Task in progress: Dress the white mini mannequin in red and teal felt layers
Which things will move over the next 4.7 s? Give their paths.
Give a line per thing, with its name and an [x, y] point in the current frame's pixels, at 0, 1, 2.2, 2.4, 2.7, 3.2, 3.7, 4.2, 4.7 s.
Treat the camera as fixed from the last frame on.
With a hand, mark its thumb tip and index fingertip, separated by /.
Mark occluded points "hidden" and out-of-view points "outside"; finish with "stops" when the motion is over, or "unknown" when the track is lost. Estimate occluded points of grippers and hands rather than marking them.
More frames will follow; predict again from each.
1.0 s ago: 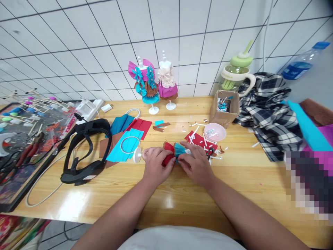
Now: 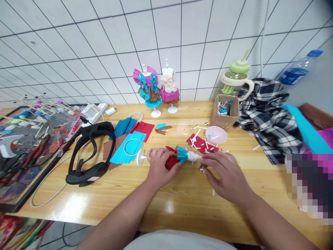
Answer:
left hand: [180, 163]/[176, 157] [174, 159]/[177, 158] [177, 161]/[178, 159] [175, 160]/[178, 159] [173, 161]/[178, 158] [175, 160]/[178, 159] [178, 162]/[179, 160] [176, 159]/[176, 156] [179, 162]/[179, 148]
right hand: [207, 168]/[201, 164] [184, 163]/[181, 161] [185, 163]/[182, 162] [184, 163]/[182, 162] [183, 163]/[181, 162] [182, 162]/[181, 161] [183, 161]/[182, 160] [189, 164]/[188, 151] [195, 162]/[193, 150]

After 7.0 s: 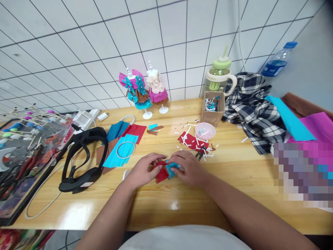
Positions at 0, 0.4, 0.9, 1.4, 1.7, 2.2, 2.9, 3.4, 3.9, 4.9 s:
white mini mannequin in red and teal dress: [166, 170] [166, 170] [166, 170] [166, 170] [166, 173] [167, 172] [165, 170] [163, 169] [167, 162] [170, 154]
left hand: [160, 167]/[166, 159] [161, 167]/[168, 163] [161, 173]/[166, 164] [161, 175]/[166, 167] [163, 174]/[166, 168] [165, 171]/[169, 170] [163, 168]/[169, 163] [161, 167]/[165, 165] [136, 156]/[139, 149] [137, 160]/[136, 158]
right hand: [173, 170]/[168, 165] [171, 169]/[169, 167] [172, 164]/[169, 162] [171, 163]/[169, 162] [170, 167]/[169, 165] [174, 165]/[174, 166] [170, 166]/[169, 167] [182, 181]/[179, 167] [186, 162]/[179, 150] [182, 157]/[179, 142]

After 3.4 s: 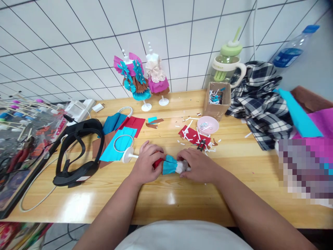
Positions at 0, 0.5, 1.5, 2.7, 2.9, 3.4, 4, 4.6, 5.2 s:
white mini mannequin in red and teal dress: [163, 164] [167, 157] [171, 149] stops
thin white tape roll: [124, 143] [124, 143] [123, 140] [166, 151] [166, 154] [164, 157] [163, 156] [151, 155] [126, 145]
left hand: [161, 162]/[166, 160] [135, 151]/[137, 143] [136, 155]/[134, 153] [168, 166]/[174, 162] [170, 169]/[174, 165] [171, 170]/[174, 168] [170, 167]/[172, 163] [148, 162]/[151, 166] [140, 150]/[143, 148]
right hand: [182, 176]/[180, 162] [187, 157]/[180, 145] [183, 152]/[181, 136] [176, 162]/[174, 154] [176, 163]/[173, 152] [176, 164]/[175, 164] [175, 161]/[172, 157] [175, 169]/[172, 174] [176, 159]/[176, 162]

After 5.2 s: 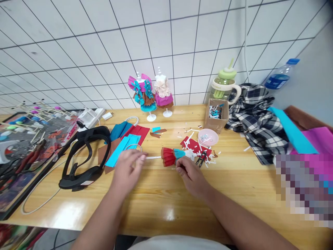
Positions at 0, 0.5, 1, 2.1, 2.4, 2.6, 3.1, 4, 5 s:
small white tape strip: [173, 175] [174, 173] [174, 168] [171, 172] [171, 171] [171, 171] [173, 171] [175, 169] [172, 170]
left hand: [145, 157]/[147, 155] [173, 176]/[175, 177] [173, 171]/[178, 170] [169, 171]/[173, 173] [169, 170]/[175, 171] [169, 170]/[175, 171] [173, 173]/[175, 175] [173, 172]/[176, 171] [170, 171]/[175, 172]
right hand: [178, 168]/[178, 171] [177, 171]/[176, 172] [178, 170]/[175, 167] [176, 174]/[170, 172] [176, 173]/[171, 170] [176, 172]/[171, 170] [176, 173]/[175, 173] [177, 169]/[174, 169] [176, 171]/[172, 169]

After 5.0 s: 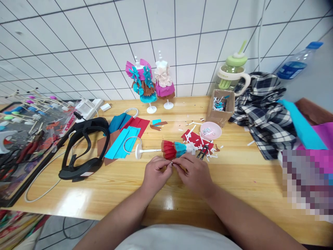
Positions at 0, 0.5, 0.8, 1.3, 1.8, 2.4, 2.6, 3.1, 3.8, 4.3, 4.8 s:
white mini mannequin in red and teal dress: [174, 149] [174, 149] [174, 149] [174, 149] [174, 149] [174, 149] [175, 149] [175, 154] [176, 159] stops
small white tape strip: [172, 163] [174, 163] [178, 156] [190, 148] [174, 163] [190, 144] [190, 141] hidden hidden hidden hidden
left hand: [170, 164]/[175, 165] [171, 165]/[175, 166] [172, 165]/[177, 167] [171, 164]/[177, 163] [172, 164]/[176, 163] [165, 153]/[170, 148] [171, 149]/[169, 141] [179, 159]/[173, 151] [173, 162]/[175, 155] [175, 161]/[177, 154] [173, 158]/[174, 153]
right hand: [176, 165]/[172, 163] [177, 163]/[176, 163] [181, 156]/[183, 159] [193, 149]/[189, 146] [176, 163]/[174, 162] [191, 148]/[190, 148] [192, 144]/[189, 140] [185, 154]/[182, 149] [182, 160]/[179, 157] [182, 158]/[179, 157] [181, 157]/[177, 153]

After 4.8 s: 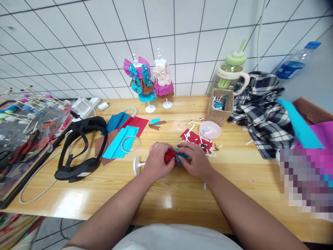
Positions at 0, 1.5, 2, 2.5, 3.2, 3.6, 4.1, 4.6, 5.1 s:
white mini mannequin in red and teal dress: [175, 157] [176, 158] [176, 158] [176, 157] [174, 153] [159, 118] [169, 139] [173, 141] [172, 140]
small white tape strip: hidden hidden hidden hidden hidden hidden [188, 135] [193, 141] [194, 143]
left hand: [171, 158]/[173, 152] [174, 156]/[176, 154] [174, 155]/[177, 150] [174, 155]/[177, 153] [155, 162]/[159, 157] [160, 139]/[160, 139] [169, 151]/[169, 149] [171, 154]/[173, 149] [169, 154]/[172, 149]
right hand: [180, 157]/[176, 152] [181, 150]/[178, 150] [181, 154]/[179, 152] [188, 150]/[187, 146] [196, 153]/[189, 143] [181, 143]/[185, 134] [182, 149]/[178, 141] [187, 149]/[184, 144] [186, 150]/[186, 148]

